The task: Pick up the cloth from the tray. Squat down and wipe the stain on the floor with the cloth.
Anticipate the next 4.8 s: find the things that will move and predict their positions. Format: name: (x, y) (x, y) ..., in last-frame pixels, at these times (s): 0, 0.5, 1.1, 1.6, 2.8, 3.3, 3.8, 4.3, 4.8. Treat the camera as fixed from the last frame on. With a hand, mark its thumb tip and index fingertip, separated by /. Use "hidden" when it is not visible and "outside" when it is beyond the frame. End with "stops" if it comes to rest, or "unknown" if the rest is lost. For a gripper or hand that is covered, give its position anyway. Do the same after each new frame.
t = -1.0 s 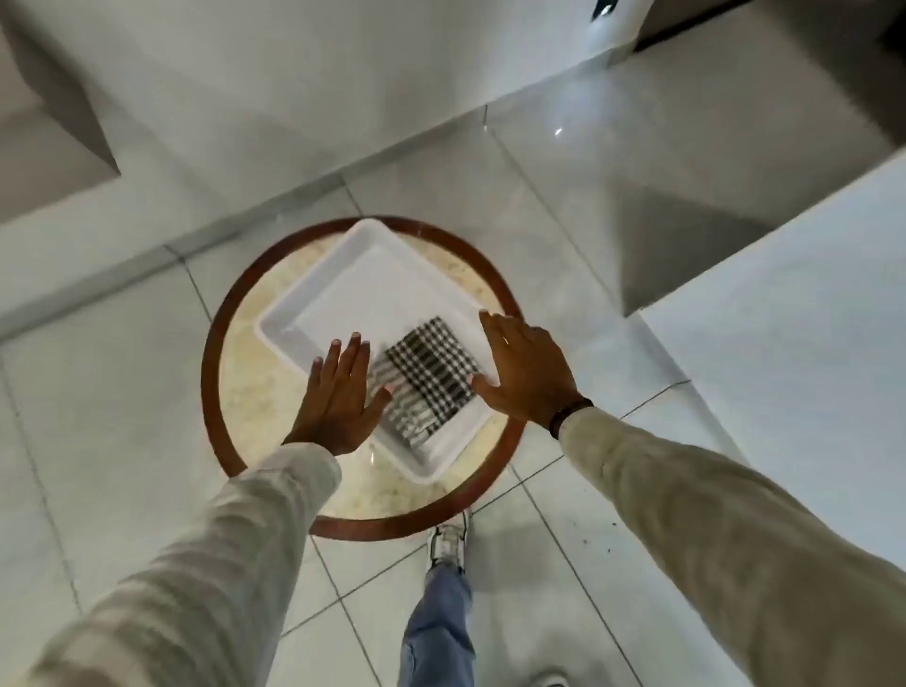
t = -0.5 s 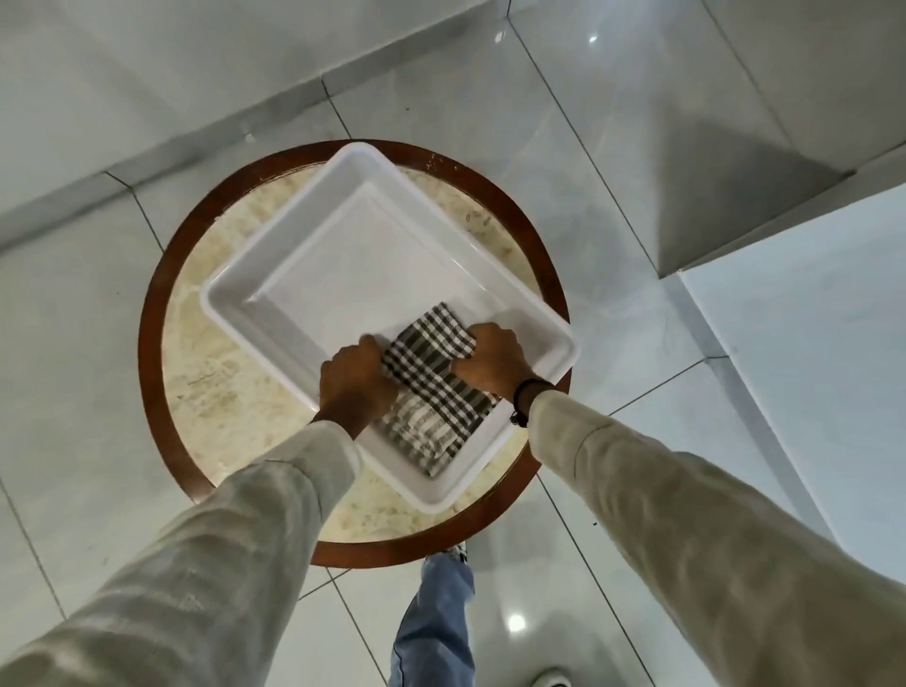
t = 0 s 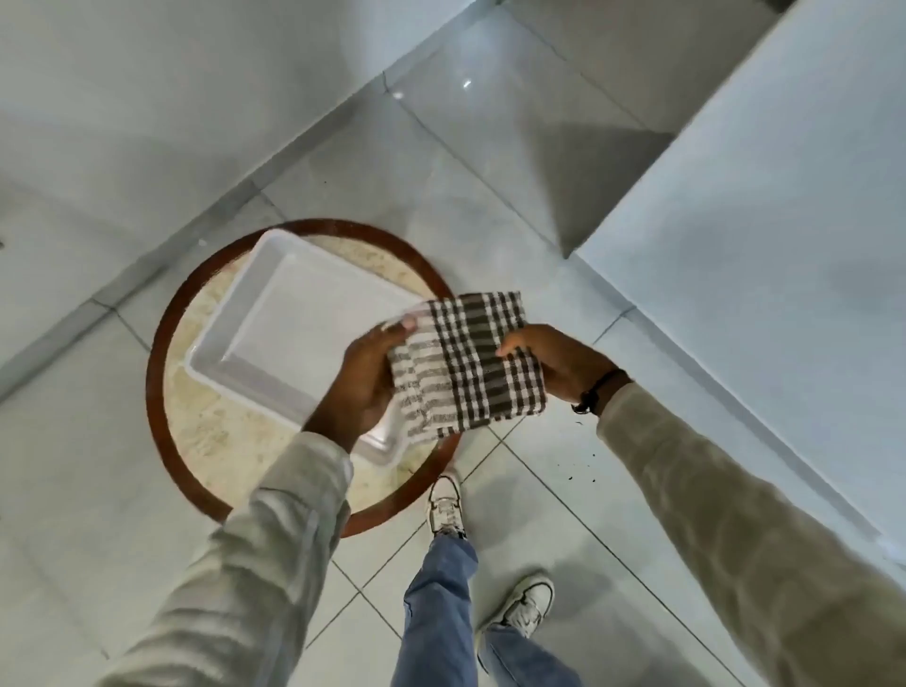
black and white checkered cloth: (466, 364) (668, 509) (621, 487) (598, 467) (570, 455) (562, 449) (560, 454) (592, 454) (580, 419)
left hand: (421, 332)/(438, 329) (656, 443)/(672, 472) (544, 439)/(547, 416) (534, 426)/(533, 405) stops
right hand: (499, 354)/(482, 347) (680, 472)/(645, 472) (613, 497)/(618, 497) (596, 470)/(616, 465) (571, 461)/(586, 449) (566, 455)/(574, 437) (563, 458)/(564, 437) (596, 456)/(609, 443) (582, 425)/(597, 411)

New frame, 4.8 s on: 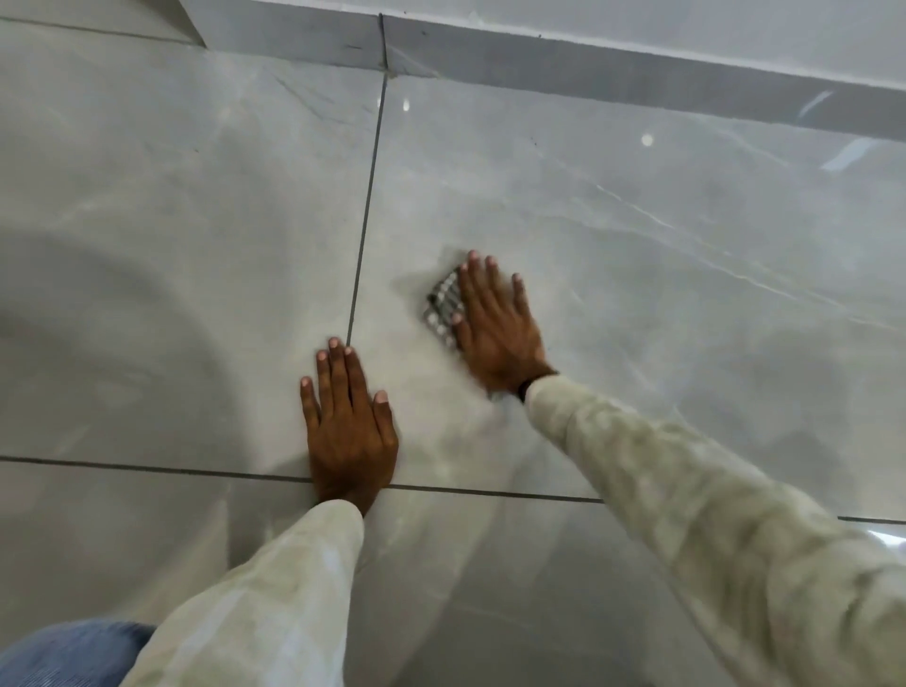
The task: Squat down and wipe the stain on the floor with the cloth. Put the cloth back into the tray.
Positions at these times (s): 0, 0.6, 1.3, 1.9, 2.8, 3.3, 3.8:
black and white checkered cloth: (452, 310) (499, 398) (454, 401) (477, 439) (599, 559) hidden hidden
left hand: (369, 391)/(334, 349) (370, 391)/(334, 350) (377, 394)/(342, 350) (435, 380)/(421, 405) (497, 562)/(435, 515) unknown
right hand: (461, 316)/(470, 270) (515, 412)/(516, 365) (457, 417)/(479, 366) (492, 377)/(488, 379) (685, 466)/(673, 444) unknown

